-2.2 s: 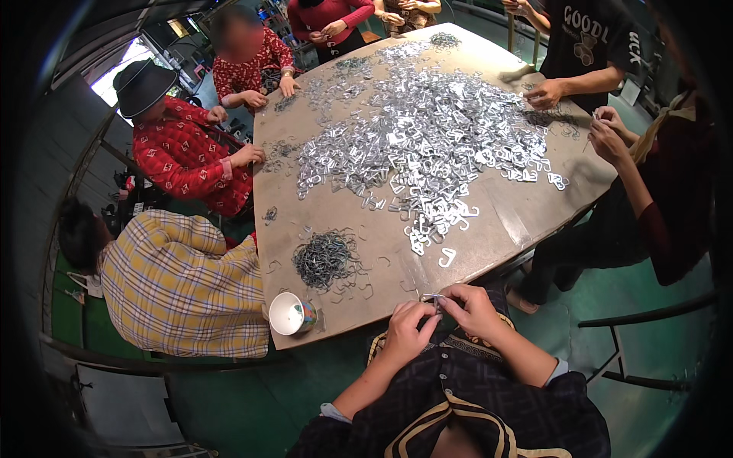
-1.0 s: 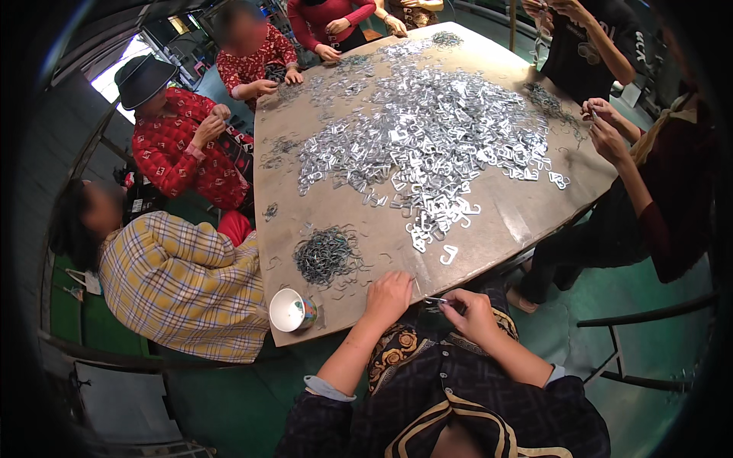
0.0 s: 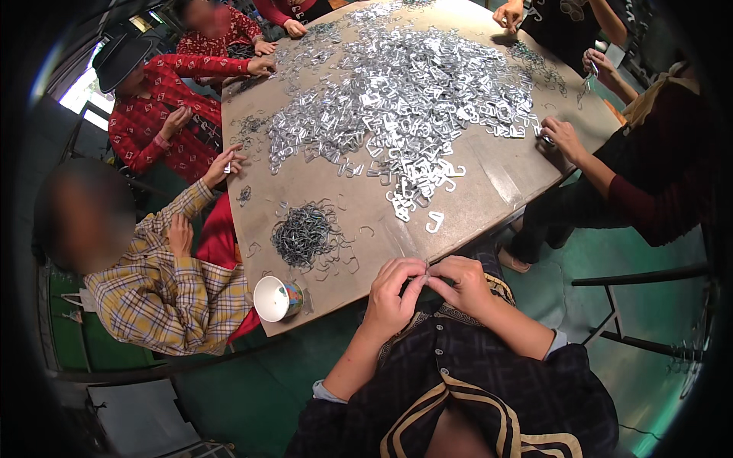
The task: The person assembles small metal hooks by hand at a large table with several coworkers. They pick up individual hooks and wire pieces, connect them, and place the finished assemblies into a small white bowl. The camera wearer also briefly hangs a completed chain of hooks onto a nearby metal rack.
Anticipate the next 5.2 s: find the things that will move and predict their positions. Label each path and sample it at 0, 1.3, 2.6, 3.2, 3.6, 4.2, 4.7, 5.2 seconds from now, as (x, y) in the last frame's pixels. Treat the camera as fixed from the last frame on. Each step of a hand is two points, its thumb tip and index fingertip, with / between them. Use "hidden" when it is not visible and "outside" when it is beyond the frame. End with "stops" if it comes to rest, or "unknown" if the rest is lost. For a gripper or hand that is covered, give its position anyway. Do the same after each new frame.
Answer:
long chain of metal hooks: (427, 278) (430, 279) (425, 272) (423, 272) (421, 273) (425, 276) (447, 249) (596, 157)
flat silver hook: (434, 221) (425, 210) (424, 257) (423, 262) (422, 266) (422, 266) (449, 224) hidden
bent wire link: hidden hidden (352, 262) (345, 257) (412, 266) (414, 265) (473, 205) hidden
left hand: (420, 275)/(421, 272) (424, 280)/(425, 276) (360, 271)/(356, 268) (356, 264)/(354, 266) (415, 278)/(409, 273) (415, 266)/(409, 256) (383, 243)/(377, 239) (380, 244)/(377, 241)
right hand: (426, 282)/(430, 274) (430, 220)/(424, 211) (434, 265)/(430, 244) (432, 268)/(430, 243) (429, 273)/(427, 247) (434, 270)/(432, 252) (468, 232)/(471, 219) unknown

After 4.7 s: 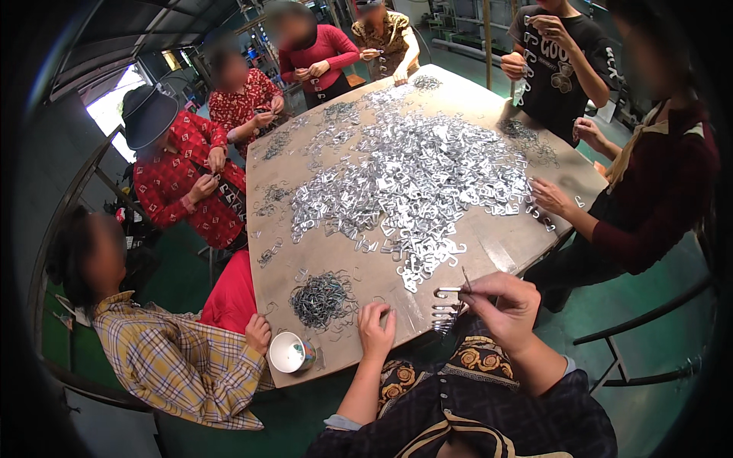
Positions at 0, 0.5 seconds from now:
long chain of metal hooks: (447, 311) (520, 247)
flat silver hook: (448, 292) (526, 141)
bent wire link: (466, 278) (568, 106)
right hand: (463, 299)/(465, 289) (554, 152)/(561, 120)

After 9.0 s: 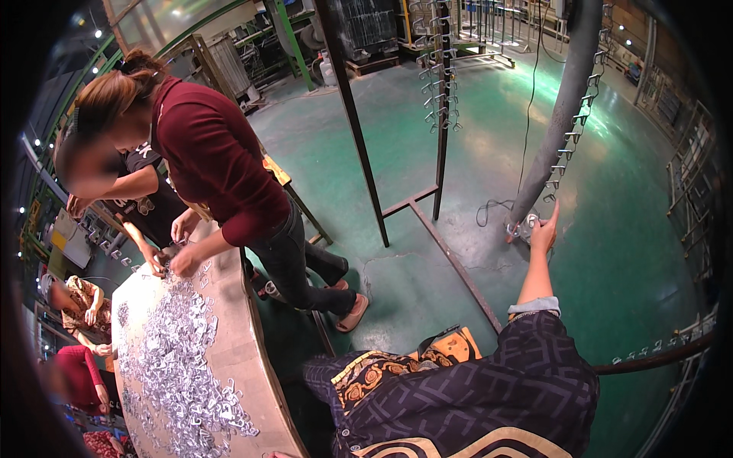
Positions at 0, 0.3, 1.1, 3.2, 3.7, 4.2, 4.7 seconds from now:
long chain of metal hooks: (576, 128) (580, 125) (590, 90) hidden hidden hidden hidden
short chain of metal hooks: hidden hidden hidden (297, 263) (276, 409) (295, 427) (296, 433)
right hand: (536, 223)/(559, 201) (532, 213)/(560, 193) (542, 149)/(579, 130) (297, 248)/(290, 238) (277, 405)/(271, 402) (306, 428)/(291, 424) (285, 414)/(273, 415)

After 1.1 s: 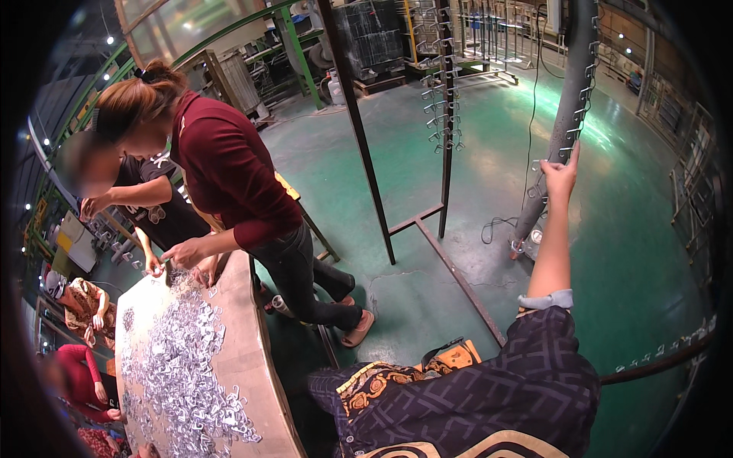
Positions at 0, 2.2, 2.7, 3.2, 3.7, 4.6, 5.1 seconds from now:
short chain of metal hooks: hidden (308, 270) (280, 413) (298, 432) (299, 438) (304, 442) (304, 443)
flat silver hook: hidden hidden (231, 396) (231, 396) (231, 396) (240, 389) (245, 385)
right hand: (540, 163)/(576, 142) (308, 257)/(301, 246) (281, 409)/(276, 405) (309, 434)/(294, 429) (289, 419)/(277, 419) (250, 385)/(242, 387) (252, 382)/(246, 378)

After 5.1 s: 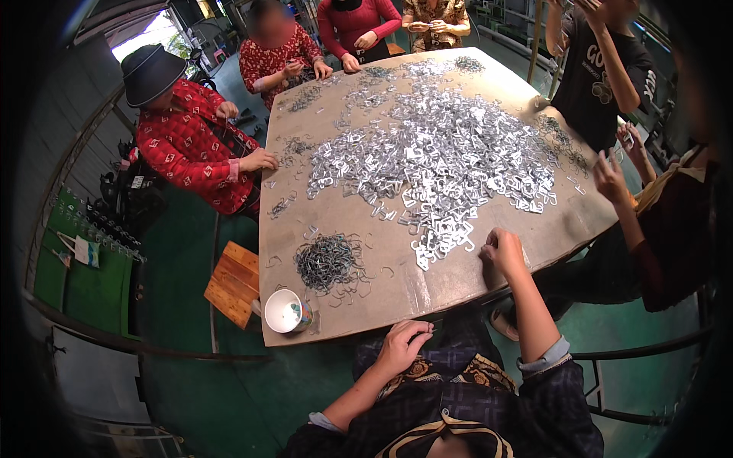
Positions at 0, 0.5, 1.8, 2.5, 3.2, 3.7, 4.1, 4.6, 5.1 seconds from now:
flat silver hook: (488, 247) (430, 314) (428, 330) (427, 332) (439, 331) hidden hidden hidden hidden
left hand: (427, 335)/(426, 331) (431, 335)/(430, 330) (366, 295)/(363, 292) (366, 288)/(363, 288) (423, 337)/(419, 333) (420, 335)/(416, 333) (415, 337)/(411, 335) (419, 338)/(415, 335) (423, 340)/(418, 338)
right hand: (486, 251)/(490, 243) (436, 320)/(434, 313) (440, 335)/(438, 329) (437, 337)/(437, 329) (435, 338)/(438, 321) (446, 284)/(452, 268) (425, 242)/(426, 235) (443, 255)/(440, 244) (442, 266)/(443, 252)

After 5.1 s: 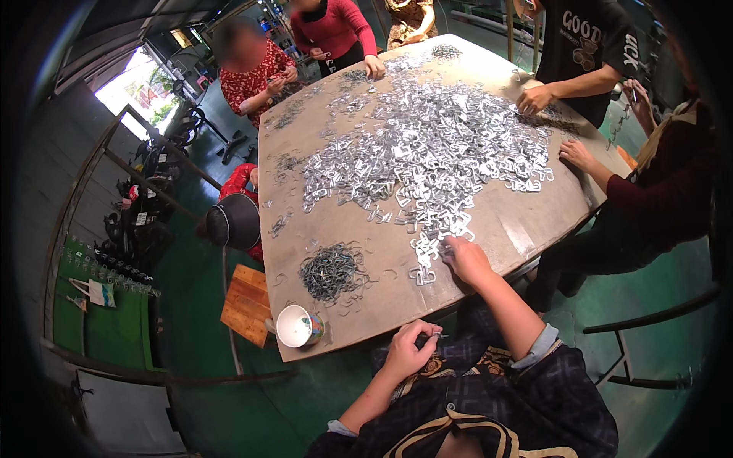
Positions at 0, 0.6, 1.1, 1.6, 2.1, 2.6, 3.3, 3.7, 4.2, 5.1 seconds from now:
short chain of metal hooks: (439, 335) (440, 325) (434, 323) (432, 327) (432, 327) (433, 327) (430, 330) (432, 332) (441, 331) (433, 320)
flat silver hook: (444, 247) (437, 307) (431, 319) (430, 325) (429, 326) (435, 326) hidden hidden hidden hidden
flat silver hook: (427, 276) (427, 276) (427, 276) (427, 276) (427, 276) (427, 276) (427, 276) (424, 276) (450, 282) (433, 313)
bent wire link: (391, 273) (391, 273) (391, 273) (393, 273) (396, 271) (426, 323) (432, 329) hidden hidden hidden
left hand: (434, 337)/(429, 336) (437, 333)/(433, 329) (435, 337)/(431, 333) (390, 276)/(390, 271) (392, 271)/(391, 269) (427, 333)/(423, 329) (429, 337)/(424, 333) (432, 337)/(427, 334) (441, 336)/(436, 331) (437, 329)/(433, 324)
right hand: (445, 259)/(445, 246) (442, 314)/(440, 317) (441, 325)/(437, 322) (443, 330)/(441, 326) (443, 331)/(441, 326) (441, 331)/(438, 325) (440, 307)/(435, 295) (433, 281)/(425, 273) (456, 284)/(456, 278) (442, 319)/(440, 312)

